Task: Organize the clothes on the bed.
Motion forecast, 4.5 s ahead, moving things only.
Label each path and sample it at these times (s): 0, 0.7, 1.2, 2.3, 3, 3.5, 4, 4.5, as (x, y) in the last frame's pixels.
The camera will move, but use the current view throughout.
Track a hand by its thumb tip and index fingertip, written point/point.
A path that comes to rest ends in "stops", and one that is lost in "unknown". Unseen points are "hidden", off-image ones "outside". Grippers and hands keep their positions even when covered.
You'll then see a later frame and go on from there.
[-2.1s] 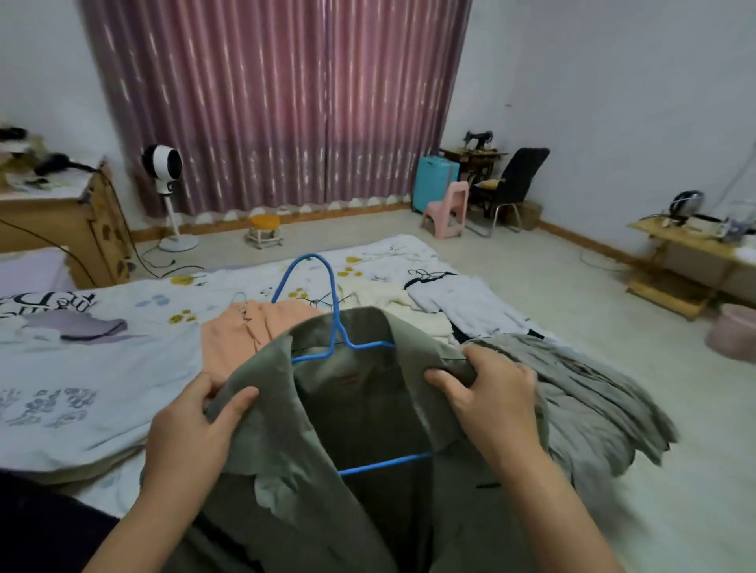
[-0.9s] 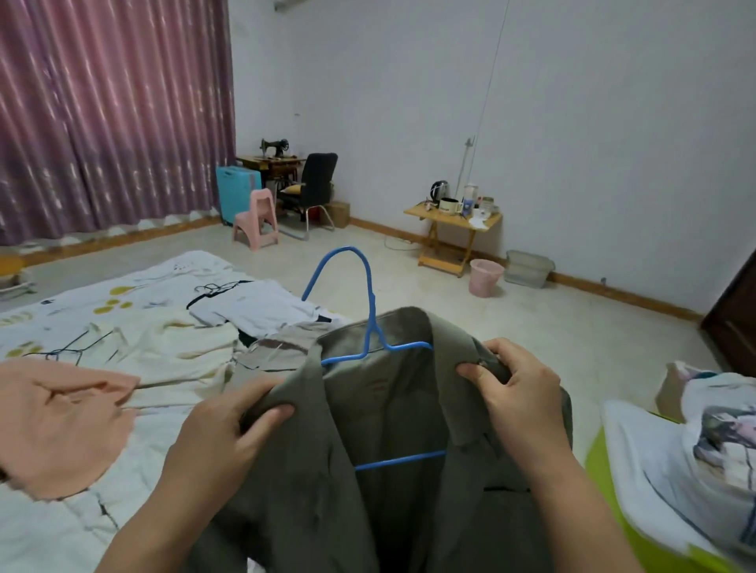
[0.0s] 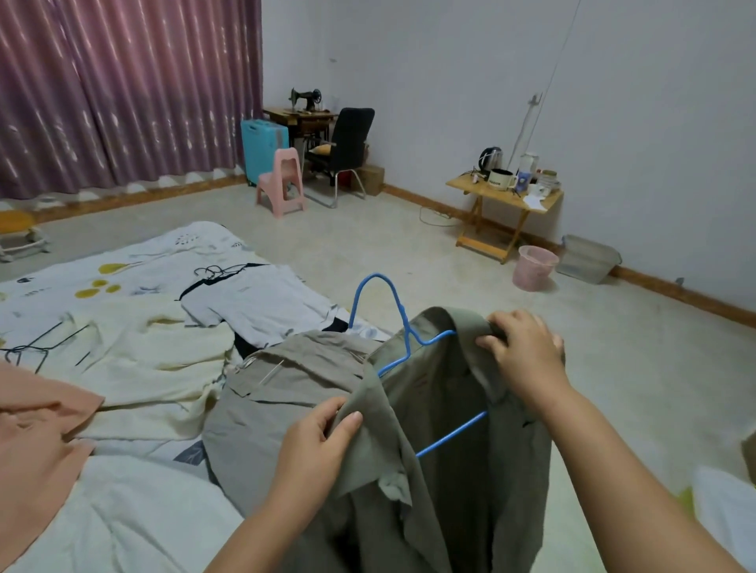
olive green shirt on blue hanger: (443, 473) (347, 408) (333, 431) (348, 433) (322, 394) stops
cream puffer jacket on black hanger: (124, 526) (124, 526) (124, 526) (124, 526) (124, 526) (124, 526) (124, 526) outside
left hand: (362, 415)/(371, 416) (281, 306)/(283, 307) (225, 353)/(222, 356) (232, 376)/(231, 379) (112, 522)/(111, 526) outside outside outside
right hand: (481, 328)/(482, 327) (337, 263)/(342, 262) (287, 342)/(287, 330) (264, 360)/(265, 366) (209, 423)/(206, 431) (80, 485)/(79, 487) (78, 488)/(86, 462) (58, 491)/(77, 455)

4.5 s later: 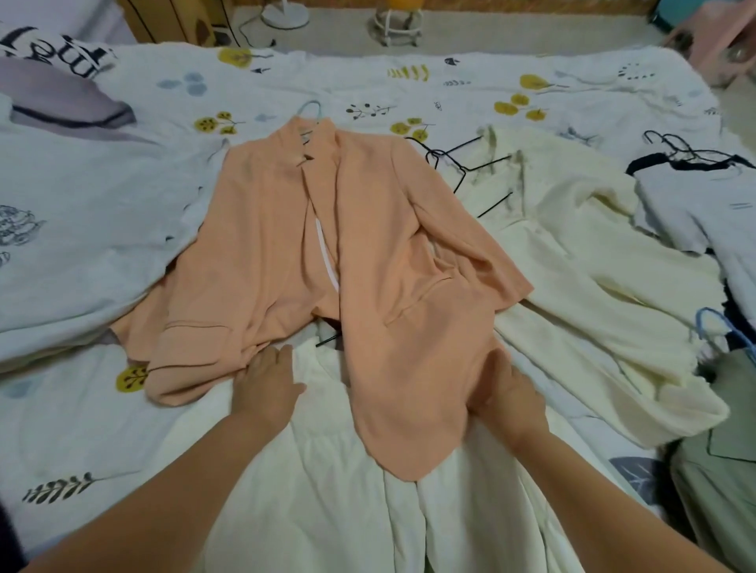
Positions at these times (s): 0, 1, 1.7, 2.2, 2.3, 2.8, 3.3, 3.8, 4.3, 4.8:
cream puffer jacket on black hanger: (378, 502) outside hidden hidden hidden hidden hidden hidden outside outside
right hand: (469, 396)/(493, 356) outside unknown

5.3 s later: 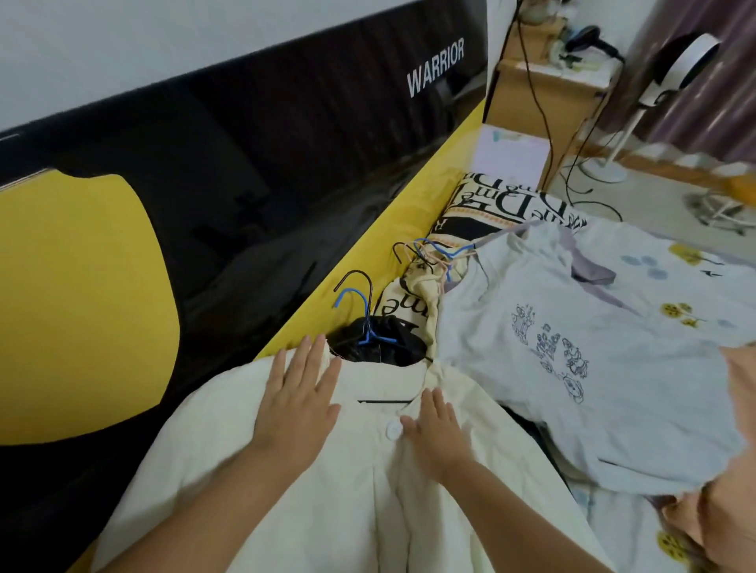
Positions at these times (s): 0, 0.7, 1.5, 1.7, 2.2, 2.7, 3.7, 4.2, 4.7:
left hand: (316, 432)/(317, 373) (427, 478)/(419, 442) unknown
right hand: (398, 404)/(424, 390) (510, 499)/(494, 472) unknown

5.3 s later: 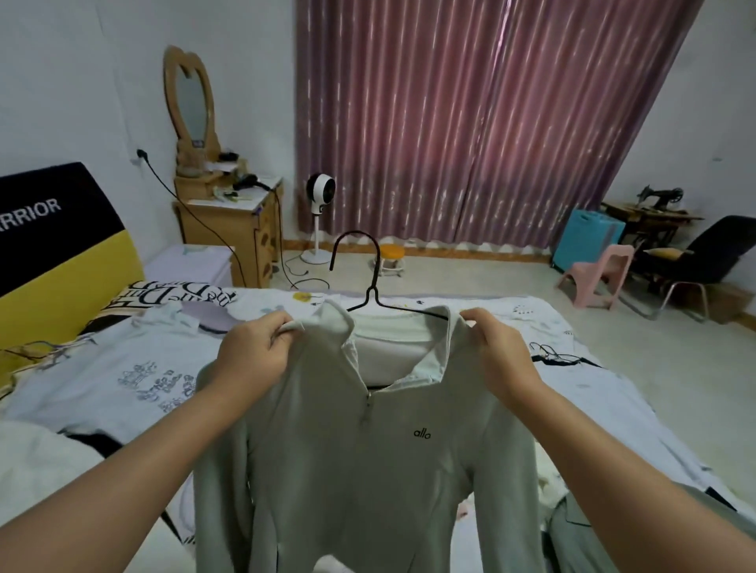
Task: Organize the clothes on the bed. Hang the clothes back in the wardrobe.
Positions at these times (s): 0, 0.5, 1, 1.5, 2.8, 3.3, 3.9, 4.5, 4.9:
cream puffer jacket on black hanger: (47, 473) (47, 473) (47, 473) (47, 473) (47, 473) (47, 473) (47, 473) (47, 473) outside
pale green zip top on black hanger: (369, 461) (354, 440) (361, 409) (346, 409) stops
left hand: (293, 325)/(290, 337) (303, 340)/(301, 347) (319, 323)/(315, 327) (327, 339)/(318, 322) (291, 447)/(283, 447) outside outside outside outside
right hand: (475, 331)/(456, 318) (431, 350)/(426, 355) (415, 328)/(410, 330) (387, 338)/(388, 322) (352, 415)/(344, 418) (188, 463)/(180, 470) outside outside outside

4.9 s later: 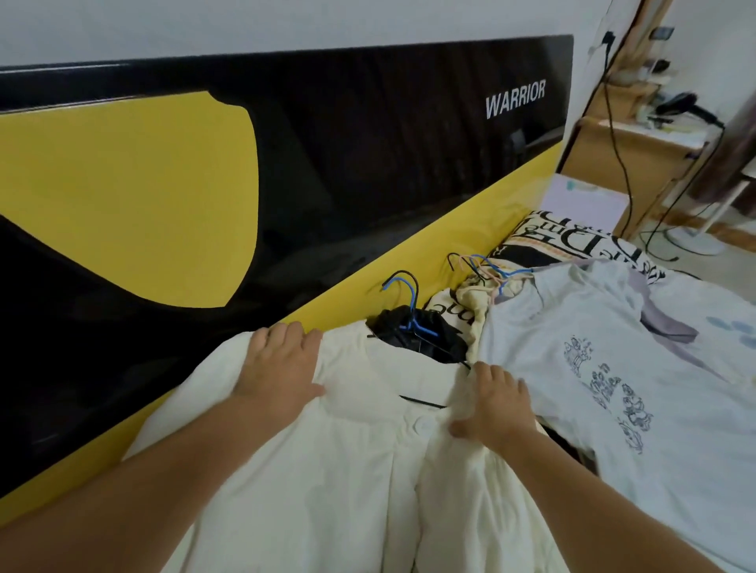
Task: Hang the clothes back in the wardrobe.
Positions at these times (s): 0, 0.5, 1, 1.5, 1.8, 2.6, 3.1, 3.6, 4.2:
cream puffer jacket on black hanger: (366, 479) (377, 525) hidden hidden hidden hidden hidden hidden hidden
left hand: (314, 421)/(303, 356) (284, 388)/(259, 413) unknown
right hand: (448, 421)/(472, 366) (526, 418)/(550, 420) unknown

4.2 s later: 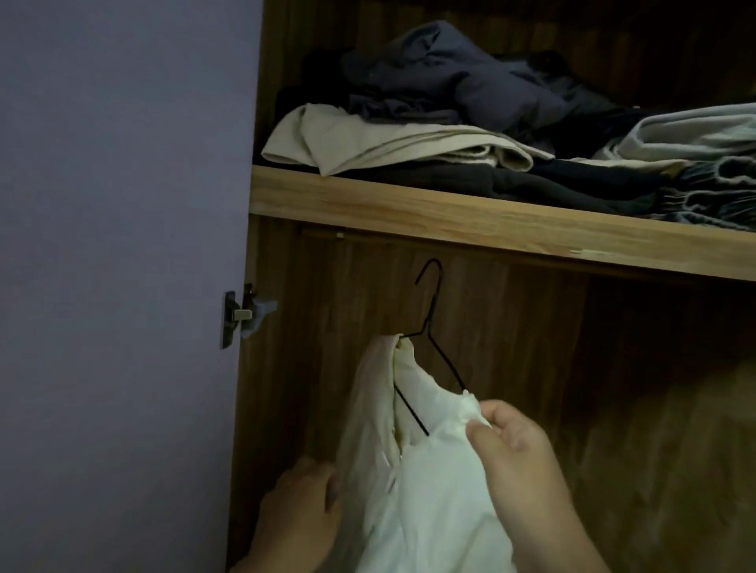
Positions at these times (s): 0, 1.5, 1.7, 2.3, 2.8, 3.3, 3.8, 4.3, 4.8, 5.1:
cream puffer jacket on black hanger: (419, 484) (350, 473) (350, 473) (350, 473) hidden hidden hidden hidden hidden hidden
left hand: (346, 478)/(351, 474) (352, 440)/(356, 433) (379, 461)/(381, 456) outside unknown
right hand: (459, 419)/(444, 431) (391, 406)/(384, 388) (431, 477)/(419, 462) outside unknown

